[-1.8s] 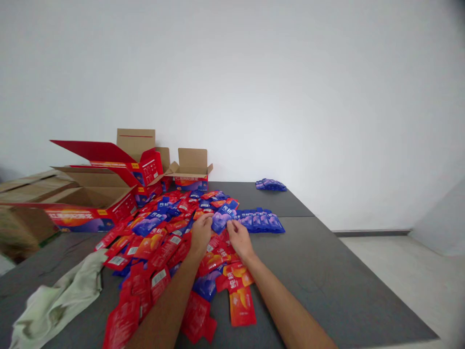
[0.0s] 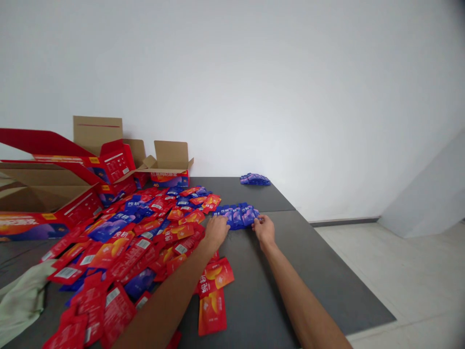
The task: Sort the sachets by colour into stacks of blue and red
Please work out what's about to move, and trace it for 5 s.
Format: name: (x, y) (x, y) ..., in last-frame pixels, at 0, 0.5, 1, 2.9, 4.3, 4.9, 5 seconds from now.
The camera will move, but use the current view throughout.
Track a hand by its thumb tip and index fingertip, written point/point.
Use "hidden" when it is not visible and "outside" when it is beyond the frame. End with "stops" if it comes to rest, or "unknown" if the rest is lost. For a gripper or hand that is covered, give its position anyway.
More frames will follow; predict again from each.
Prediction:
blue sachet: (177, 291) (177, 291) (177, 291) (175, 227) (202, 222) (222, 217) (232, 215)
left hand: (228, 227)/(228, 223) (225, 226)/(225, 220) (192, 237)/(195, 235) (165, 225)/(166, 225) (197, 222)/(201, 228) (219, 225)/(222, 215) (229, 222)/(233, 214)
right hand: (255, 218)/(257, 217) (255, 219)/(256, 217) (219, 230)/(215, 229) (193, 250)/(191, 242) (208, 232)/(211, 219) (226, 228)/(226, 218) (238, 224)/(235, 216)

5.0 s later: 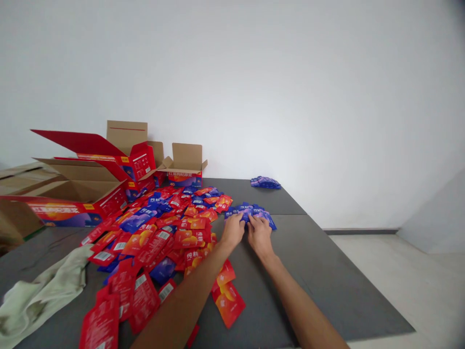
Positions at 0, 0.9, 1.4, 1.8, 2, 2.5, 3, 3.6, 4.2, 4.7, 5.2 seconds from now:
blue sachet: (163, 270) (163, 270) (163, 270) hidden hidden hidden (182, 231) (229, 221) (244, 213) stops
left hand: (242, 221)/(246, 213) (250, 223)/(250, 216) (223, 233)/(223, 224) (185, 250)/(182, 244) (176, 258)/(173, 247) (172, 252)/(174, 238) (180, 232)/(176, 219) (230, 231)/(224, 221) (242, 216)/(245, 211) (242, 223)/(243, 214) (241, 224)/(242, 214)
right hand: (251, 223)/(248, 216) (257, 224)/(254, 216) (238, 232)/(234, 226) (219, 242)/(215, 237) (211, 248)/(206, 242) (214, 248)/(208, 243) (210, 249)/(207, 240) (235, 227)/(236, 227) (250, 219)/(244, 216) (248, 223)/(246, 219) (247, 224)/(246, 216)

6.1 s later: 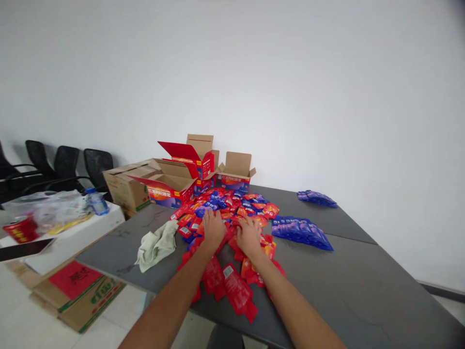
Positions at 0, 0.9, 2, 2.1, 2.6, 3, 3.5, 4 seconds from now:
blue sachet: (204, 209) (225, 211) (276, 246) (279, 248) (287, 239) (296, 223) (300, 219) (300, 225)
left hand: (220, 221)/(218, 211) (219, 219)/(217, 213) (274, 257)/(274, 252) (278, 260)/(278, 255) (290, 252)/(282, 239) (299, 235)/(294, 225) (302, 235)/(293, 220) (302, 236)/(296, 225)
right hand: (241, 228)/(238, 222) (227, 222)/(225, 222) (284, 227)/(285, 237) (287, 225)/(288, 238) unknown

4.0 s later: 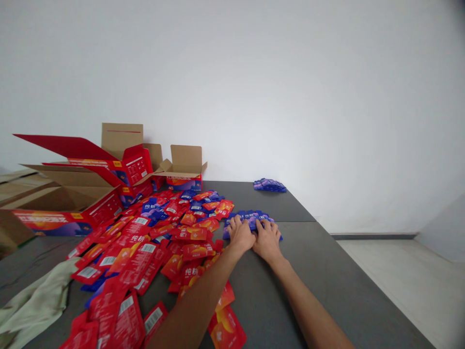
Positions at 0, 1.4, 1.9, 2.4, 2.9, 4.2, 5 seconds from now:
row of overlapping blue sachets: (251, 224) (258, 217) (265, 210) (271, 200) (274, 195) (277, 199) (277, 199)
right hand: (255, 233)/(256, 220) (264, 230)/(266, 215) (273, 221)/(274, 208) (279, 210)/(280, 199) (281, 204)/(283, 194) (252, 223)/(254, 207) (230, 242)/(233, 225)

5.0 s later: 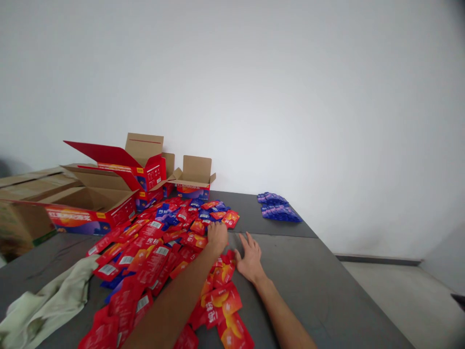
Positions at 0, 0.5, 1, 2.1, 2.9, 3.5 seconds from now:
blue sachet: hidden hidden hidden (237, 239) (237, 240) (256, 241)
right hand: (238, 252)/(240, 235) (239, 253)/(239, 239) (238, 249)/(238, 239) (231, 255)/(233, 249) (241, 250)/(242, 241) (256, 249)/(257, 241)

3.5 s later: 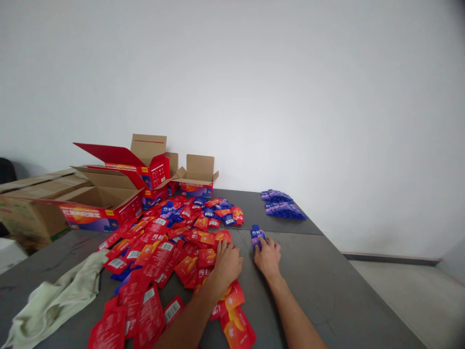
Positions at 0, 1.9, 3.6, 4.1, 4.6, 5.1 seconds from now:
blue sachet: (258, 238) (269, 236) stops
blue sachet: hidden hidden hidden (221, 219) (225, 226) (257, 236)

